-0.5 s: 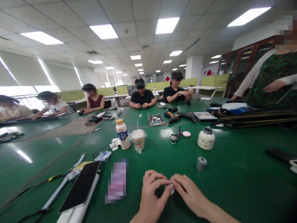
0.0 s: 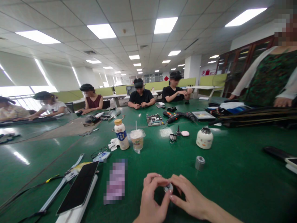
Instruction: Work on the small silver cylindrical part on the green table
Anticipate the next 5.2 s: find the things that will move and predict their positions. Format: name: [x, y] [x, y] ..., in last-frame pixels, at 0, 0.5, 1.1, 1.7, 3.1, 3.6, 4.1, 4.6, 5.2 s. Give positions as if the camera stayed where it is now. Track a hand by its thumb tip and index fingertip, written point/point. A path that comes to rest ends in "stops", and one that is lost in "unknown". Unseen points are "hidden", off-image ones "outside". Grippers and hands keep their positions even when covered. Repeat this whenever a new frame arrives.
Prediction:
small silver cylindrical part: [168, 190] [170, 193] [168, 193] [169, 193] [172, 214] [174, 220] [171, 218] [173, 222] [174, 221]
left hand: [166, 192]/[168, 185] [166, 186]/[166, 184] [155, 174]/[155, 168] [170, 191]/[169, 178] [171, 215]/[166, 201] [170, 214]/[166, 204] [154, 190]/[153, 184] [175, 209]/[174, 206] [170, 217]/[177, 207]
right hand: [167, 197]/[167, 191] [171, 203]/[168, 194] [169, 204]/[166, 192] [169, 204]/[166, 192] [172, 217]/[172, 214] outside/[172, 219] outside/[173, 218] outside/[167, 212] outside/[170, 217]

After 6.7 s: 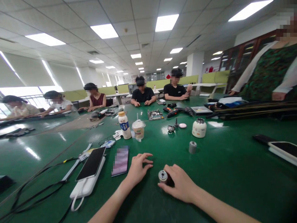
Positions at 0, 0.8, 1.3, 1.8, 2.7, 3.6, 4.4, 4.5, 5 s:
left hand: [152, 165]/[153, 156] [166, 178]/[167, 164] [163, 174]/[166, 163] [163, 175]/[166, 161] [153, 165]/[155, 157] [166, 177]/[167, 163] [164, 174]/[165, 165] [161, 168]/[160, 159] [152, 164]/[152, 157]

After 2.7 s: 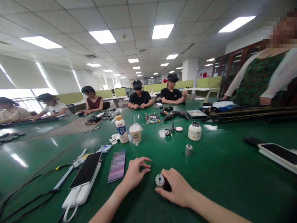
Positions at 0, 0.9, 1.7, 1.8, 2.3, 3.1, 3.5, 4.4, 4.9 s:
left hand: [150, 169]/[152, 161] [163, 180]/[164, 167] [162, 178]/[162, 168] [159, 172]/[157, 163] [150, 168]/[149, 161] [163, 178]/[164, 168] [162, 179]/[165, 168] [148, 164]/[146, 150] [152, 166]/[149, 158]

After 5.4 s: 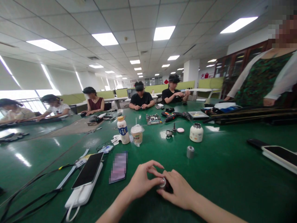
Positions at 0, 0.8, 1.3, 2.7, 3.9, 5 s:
left hand: [165, 182]/[164, 169] [160, 172]/[157, 165] [151, 170]/[149, 161] [163, 181]/[163, 167] [162, 179]/[163, 167] [162, 181]/[164, 164]

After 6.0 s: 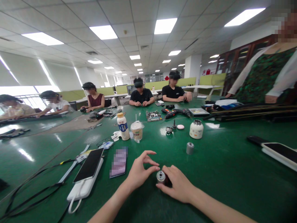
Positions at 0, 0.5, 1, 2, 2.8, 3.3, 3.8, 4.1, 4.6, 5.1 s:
left hand: [160, 168]/[156, 154] [158, 177]/[164, 161] [160, 177]/[163, 162] [155, 164]/[152, 155] [160, 176]/[163, 162] [162, 176]/[163, 163] [151, 166]/[151, 158] [153, 165]/[151, 158] [162, 176]/[162, 163] [162, 177]/[164, 164]

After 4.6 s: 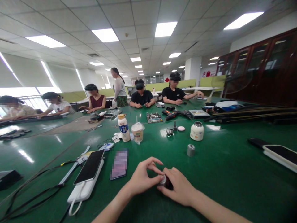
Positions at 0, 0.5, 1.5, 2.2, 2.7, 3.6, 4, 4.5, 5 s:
left hand: [163, 178]/[163, 165] [163, 180]/[165, 166] [164, 179]/[165, 166] [153, 168]/[153, 163] [162, 170]/[159, 160] [163, 177]/[163, 167] [164, 192]/[164, 163] [169, 192]/[166, 179] [165, 189]/[165, 182]
right hand: [159, 187]/[164, 182] [160, 187]/[161, 179] [160, 187]/[163, 182] [159, 188]/[164, 181] [159, 187]/[163, 181] [159, 187]/[164, 182] [165, 188]/[161, 175] [169, 169]/[168, 173] [162, 171]/[162, 164]

